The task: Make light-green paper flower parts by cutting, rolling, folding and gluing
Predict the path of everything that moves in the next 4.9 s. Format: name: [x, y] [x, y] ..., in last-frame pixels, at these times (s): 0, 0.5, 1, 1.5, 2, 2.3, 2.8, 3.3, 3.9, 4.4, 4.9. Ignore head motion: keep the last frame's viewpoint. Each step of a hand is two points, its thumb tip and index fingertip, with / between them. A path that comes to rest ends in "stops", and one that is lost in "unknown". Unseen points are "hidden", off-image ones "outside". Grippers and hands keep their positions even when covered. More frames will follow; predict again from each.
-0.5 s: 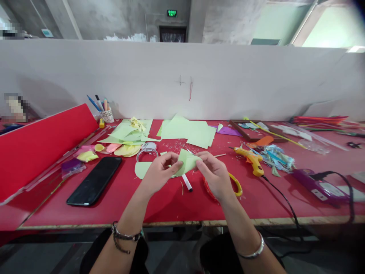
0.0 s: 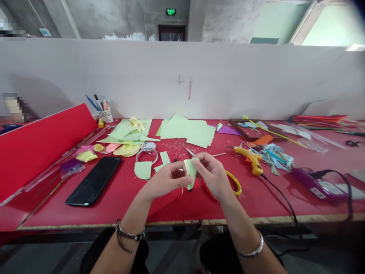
light-green quarter-circle paper piece: [190, 171] [193, 165] [192, 177] [192, 176] [209, 199] [212, 202] [195, 200] [194, 194] [191, 180] [190, 178] [192, 163]
left hand: [194, 179]/[195, 175] [195, 177]/[188, 175] [187, 192]/[200, 166] [189, 166]/[195, 155] [191, 191]/[189, 194] [192, 189]/[188, 194] [192, 187]/[188, 188] [194, 183]/[189, 185] [197, 168]/[192, 170] [192, 164]/[189, 167] [181, 154]/[195, 159]
right hand: [194, 161]/[194, 164] [195, 161]/[197, 163] [200, 178]/[196, 182] [209, 177]/[206, 183] [216, 188]/[208, 193] [225, 203]/[218, 208] [201, 192]/[196, 194] [193, 185]/[198, 188] [192, 169]/[193, 183] [194, 165]/[191, 176] [201, 159]/[196, 166]

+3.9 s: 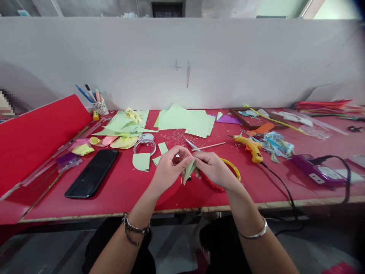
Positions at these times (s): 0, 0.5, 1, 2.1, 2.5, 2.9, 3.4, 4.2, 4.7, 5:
light-green quarter-circle paper piece: [189, 170] [189, 168] [190, 152] [189, 150] [190, 158] [191, 159] [184, 160] [192, 159] [192, 160] [191, 156]
left hand: [195, 157]/[190, 159] [190, 153]/[187, 156] [178, 143]/[193, 149] [175, 144]/[179, 145] [186, 159]/[181, 164] [185, 155]/[180, 161] [177, 150]/[178, 156] [182, 159]/[186, 159] [184, 158]/[184, 162] [184, 156]/[184, 158]
right hand: [190, 159]/[191, 172] [192, 155]/[189, 166] [199, 148]/[195, 156] [194, 154]/[196, 141] [192, 155]/[192, 147] [196, 152]/[194, 148] [197, 158]/[184, 154] [201, 153]/[192, 149] [197, 159]/[189, 164] [198, 157]/[189, 158]

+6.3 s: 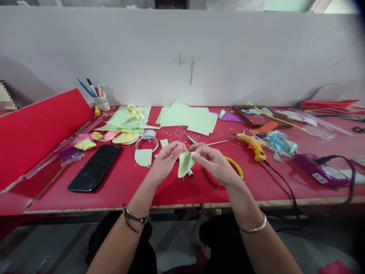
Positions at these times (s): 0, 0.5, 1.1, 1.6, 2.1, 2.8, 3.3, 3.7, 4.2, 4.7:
light-green quarter-circle paper piece: [185, 163] [191, 164] [191, 163] [191, 161] [194, 155] [196, 160] [198, 166] [195, 174] stops
left hand: [183, 144]/[184, 153] [183, 170]/[188, 164] [189, 170]/[192, 172] [190, 173]/[193, 173] [190, 163]/[191, 164] [192, 165]/[202, 158] [190, 168]/[195, 169] [188, 180]/[196, 183] [188, 183]/[192, 188] [194, 176]/[199, 163]
right hand: [194, 156]/[195, 161] [195, 153]/[195, 160] [194, 156]/[194, 162] [196, 150]/[195, 156] [204, 165]/[204, 162] [203, 154]/[205, 158] [201, 160]/[204, 163] [198, 170]/[198, 172] [195, 173]/[197, 176] [194, 174]/[194, 177]

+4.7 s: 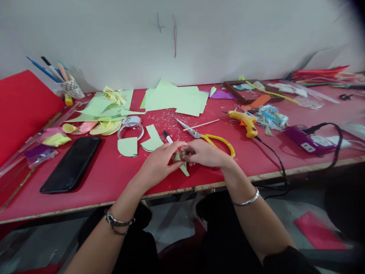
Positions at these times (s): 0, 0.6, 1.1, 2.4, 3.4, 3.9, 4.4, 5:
light-green quarter-circle paper piece: [182, 161] [180, 157] [178, 150] [167, 154] [172, 150] [174, 147] [168, 144] [168, 145]
left hand: [183, 161]/[187, 146] [182, 159]/[191, 140] [182, 157]/[181, 140] [174, 154]/[179, 135] [182, 151]/[174, 147] [181, 151]/[173, 144] [179, 150]/[171, 134] [179, 152]/[175, 138]
right hand: [183, 158]/[183, 162] [182, 149]/[182, 158] [182, 147]/[184, 157] [182, 162]/[175, 160] [180, 138]/[181, 141] [181, 135]/[183, 138] [178, 136]/[180, 140] [174, 142]/[172, 144]

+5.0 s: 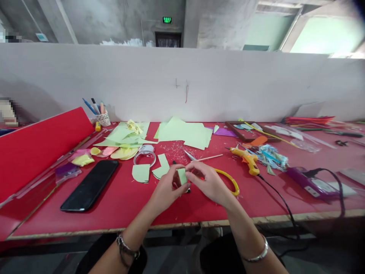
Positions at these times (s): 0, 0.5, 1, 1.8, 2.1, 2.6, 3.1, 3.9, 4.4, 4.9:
light-green quarter-circle paper piece: [183, 177] [190, 172] [173, 149] [132, 135] stops
light-green quarter-circle paper with black-marked edge: [160, 173] [160, 173] [160, 173] [160, 173] [160, 173] [160, 173] [157, 174] [160, 173] [174, 167] [179, 169]
left hand: [190, 183]/[186, 169] [190, 184]/[182, 162] [180, 192]/[180, 180] [177, 199]/[178, 194] [180, 198]/[181, 191] [177, 195]/[178, 193] [176, 192]/[175, 195] [178, 191]/[176, 196] [175, 174]/[177, 176] [173, 171]/[170, 175]
right hand: [187, 174]/[185, 175] [192, 171]/[194, 174] [170, 147]/[174, 149] [140, 137]/[137, 134] [159, 167]/[153, 163] [162, 178]/[156, 167] [164, 176]/[161, 175] [161, 175]/[161, 174] [171, 164]/[174, 154] [185, 170]/[189, 161]

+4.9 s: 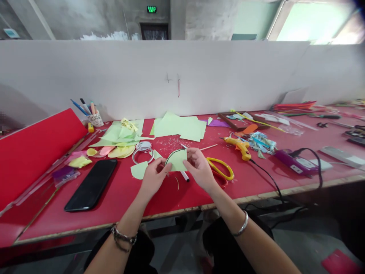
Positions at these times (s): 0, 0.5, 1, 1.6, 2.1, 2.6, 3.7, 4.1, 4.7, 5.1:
light-green quarter-circle paper with black-marked edge: [177, 161] [181, 161] [187, 163] [183, 162] [187, 163] [188, 175] [190, 180] [190, 181] [191, 179] [184, 180]
left hand: [172, 164]/[169, 168] [170, 159]/[170, 158] [181, 166]/[176, 149] [177, 169]/[184, 165] [182, 165]/[182, 167] [182, 172]/[183, 173] [187, 173]/[190, 170] [189, 173]/[183, 175] [190, 166]/[184, 173] [184, 164]/[182, 168]
right hand: [183, 162]/[186, 153] [189, 163]/[189, 162] [185, 170]/[186, 171] [188, 169]/[185, 168] [190, 167]/[190, 158] [196, 174]/[195, 172] [190, 166]/[190, 172] [189, 168]/[190, 172] [189, 167]/[191, 170] [189, 182]/[189, 180]

